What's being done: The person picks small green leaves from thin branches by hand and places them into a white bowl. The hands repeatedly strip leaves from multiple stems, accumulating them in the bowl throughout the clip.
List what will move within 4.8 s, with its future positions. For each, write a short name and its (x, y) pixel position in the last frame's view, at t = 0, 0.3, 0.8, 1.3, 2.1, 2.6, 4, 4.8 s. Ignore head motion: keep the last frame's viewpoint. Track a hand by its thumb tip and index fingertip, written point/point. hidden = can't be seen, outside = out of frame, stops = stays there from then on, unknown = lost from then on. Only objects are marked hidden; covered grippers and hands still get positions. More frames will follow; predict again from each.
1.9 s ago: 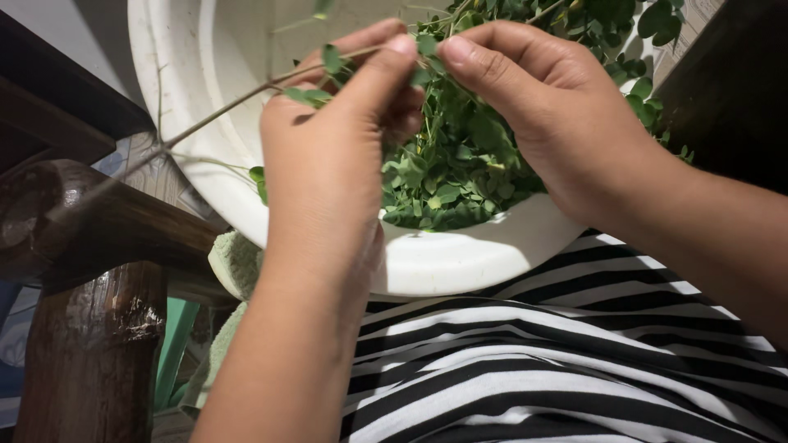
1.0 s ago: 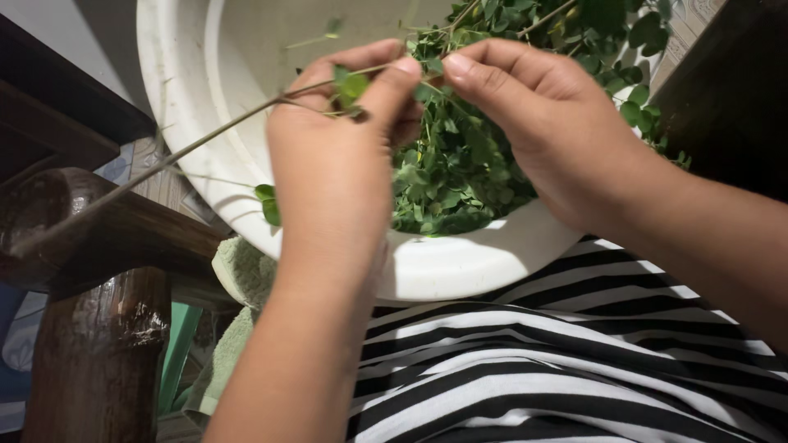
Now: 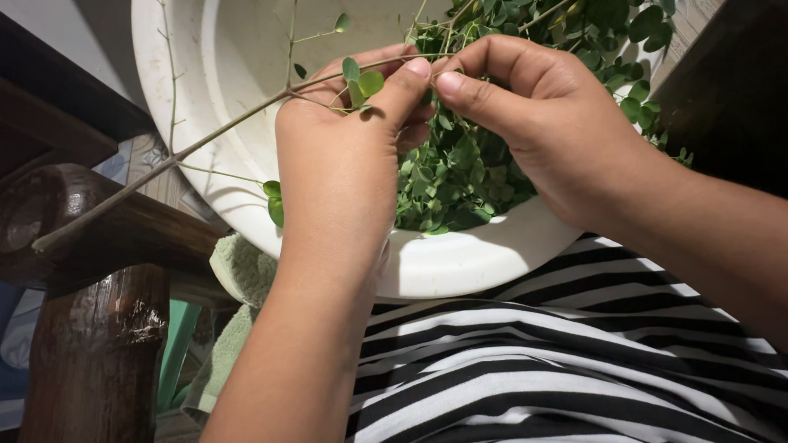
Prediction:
thin branch with small green leaves: (288, 91) (270, 96) (269, 97) (279, 99) (287, 98) (287, 96) (254, 96) (242, 101)
left hand: (415, 69)/(417, 56) (401, 59)/(406, 51) (399, 62)/(400, 50) (407, 63)/(404, 53) (415, 74)/(411, 71) (417, 70)/(414, 69) (397, 56)/(395, 49) (398, 65)/(398, 58)
right hand: (450, 84)/(431, 94) (455, 78)/(433, 92) (457, 75)/(448, 87) (434, 90)/(431, 106) (441, 101)/(438, 103) (439, 102)/(437, 99) (440, 101)/(441, 103) (443, 93)/(431, 101)

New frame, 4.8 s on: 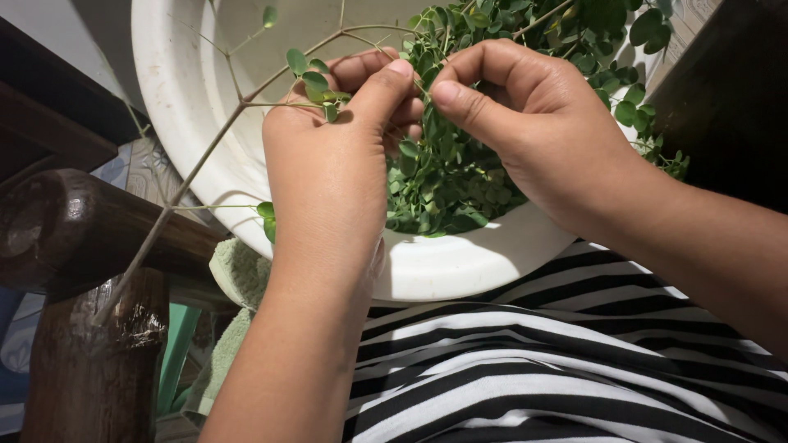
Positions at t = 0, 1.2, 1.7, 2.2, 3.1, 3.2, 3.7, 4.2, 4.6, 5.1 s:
thin branch with small green leaves: (243, 103) (229, 107) (230, 103) (221, 108) (221, 111) (222, 110) (242, 113) (221, 121) (242, 115) (241, 122)
left hand: (397, 66)/(397, 59) (379, 52)/(380, 51) (384, 59)/(389, 59) (371, 54)/(368, 52) (361, 51)/(368, 55) (363, 51)/(371, 50) (401, 61)/(406, 62) (374, 57)/(378, 56) (407, 66)/(407, 62) (380, 58)/(391, 72)
right hand: (442, 94)/(431, 102) (444, 93)/(447, 110) (428, 111)/(436, 120) (438, 96)/(438, 119) (441, 103)/(439, 122) (443, 99)/(436, 116) (437, 108)/(429, 119) (454, 105)/(459, 121) (444, 102)/(431, 115) (494, 50)/(491, 34)

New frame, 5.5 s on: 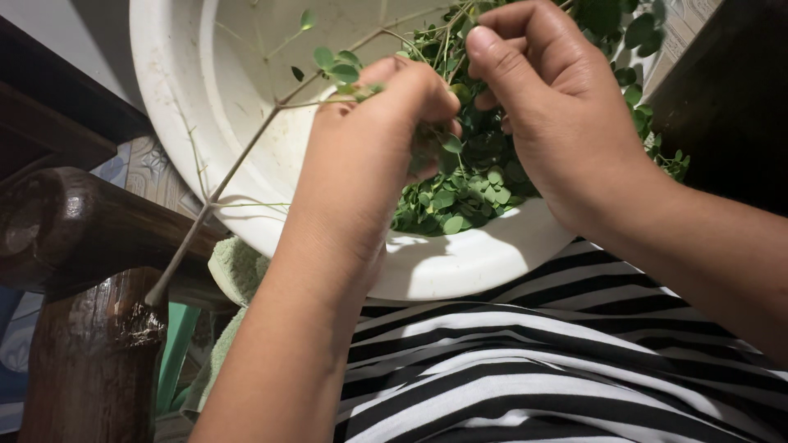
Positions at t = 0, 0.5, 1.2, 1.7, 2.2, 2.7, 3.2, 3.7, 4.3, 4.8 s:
thin branch with small green leaves: (278, 106) (244, 125) (225, 127) (215, 123) (203, 128) (197, 132) (188, 140) (160, 147) (160, 151) (171, 143)
left hand: (432, 85)/(441, 106) (400, 27)/(404, 27) (432, 70)/(410, 61) (424, 74)/(401, 71) (415, 64)/(388, 62) (405, 77)/(383, 78) (388, 61)/(365, 62) (361, 56)/(340, 61) (358, 53)/(337, 59) (373, 55)/(355, 62)
right hand: (476, 39)/(466, 45) (448, 81)/(451, 95) (455, 65)/(435, 80) (451, 77)/(445, 81) (442, 80)/(438, 89) (451, 80)/(467, 86) (448, 83)/(443, 89) (461, 48)/(463, 65) (464, 56)/(463, 80) (447, 74)/(448, 98)

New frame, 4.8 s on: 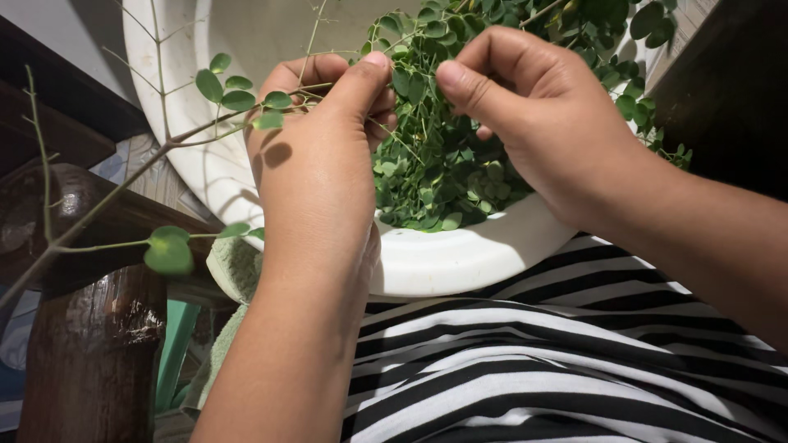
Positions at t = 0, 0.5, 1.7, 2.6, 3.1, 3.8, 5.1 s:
thin branch with small green leaves: (169, 144) (187, 134) (163, 146) (172, 138) (174, 137) (163, 155) (149, 158)
left hand: (370, 57)/(352, 64) (391, 61)/(364, 68) (367, 56)/(348, 66) (379, 62)/(352, 72) (382, 58)/(358, 67) (372, 56)/(339, 62) (356, 49)/(328, 59)
right hand: (444, 75)/(444, 99) (441, 94)/(428, 100) (445, 96)/(442, 103) (462, 64)/(448, 78) (436, 102)/(434, 113) (432, 100)/(424, 118) (445, 76)/(429, 90)

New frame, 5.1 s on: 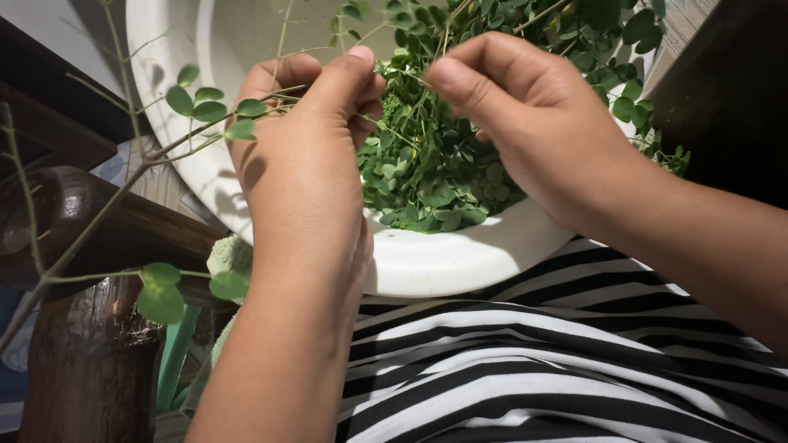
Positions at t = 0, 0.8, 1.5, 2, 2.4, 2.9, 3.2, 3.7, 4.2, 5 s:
thin branch with small green leaves: (146, 160) (160, 152) (191, 158) (193, 145) (189, 126) (199, 116) (205, 113) (208, 106) stops
left hand: (354, 51)/(327, 60) (375, 64)/(345, 68) (373, 56)/(375, 44) (392, 68)/(390, 48) (401, 75)/(371, 45) (414, 85)/(375, 60) (420, 85)/(383, 60) (425, 88)/(389, 59) (424, 92)/(398, 74) (428, 96)/(404, 85)
right hand: (444, 78)/(428, 91) (442, 90)/(422, 113) (453, 64)/(424, 63) (480, 49)/(443, 54) (470, 59)/(460, 69) (480, 44)/(468, 53) (474, 53)/(443, 73) (453, 67)/(445, 79) (466, 69)/(438, 87) (446, 80)/(437, 92)

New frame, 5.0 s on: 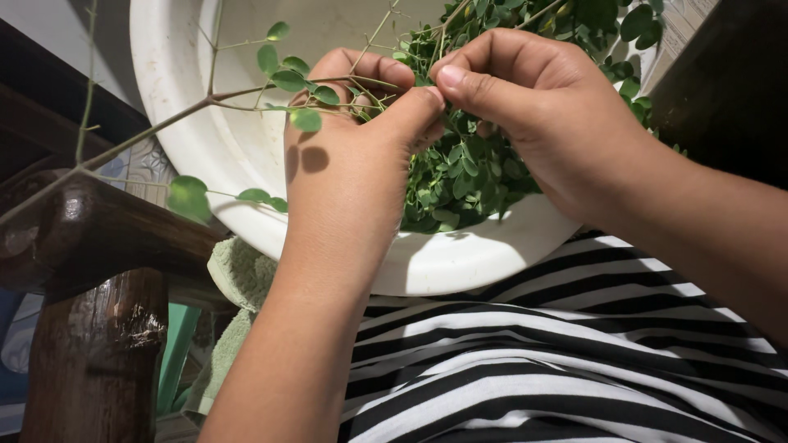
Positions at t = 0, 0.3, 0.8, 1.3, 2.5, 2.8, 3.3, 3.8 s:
thin branch with small green leaves: (211, 98) (210, 101) (203, 104) (197, 101) (184, 108) (184, 107) (196, 93) (194, 93)
left hand: (431, 92)/(406, 81) (434, 90)/(408, 79) (435, 80)/(405, 78) (429, 77)/(397, 78) (416, 72)/(386, 73) (427, 71)/(389, 76) (430, 93)/(395, 93) (434, 82)/(395, 89)
right hand: (449, 77)/(440, 89) (452, 70)/(440, 84) (461, 63)/(448, 72) (484, 32)/(463, 54) (465, 67)/(434, 78) (464, 60)/(445, 72) (461, 55)/(440, 81) (468, 53)/(454, 83)

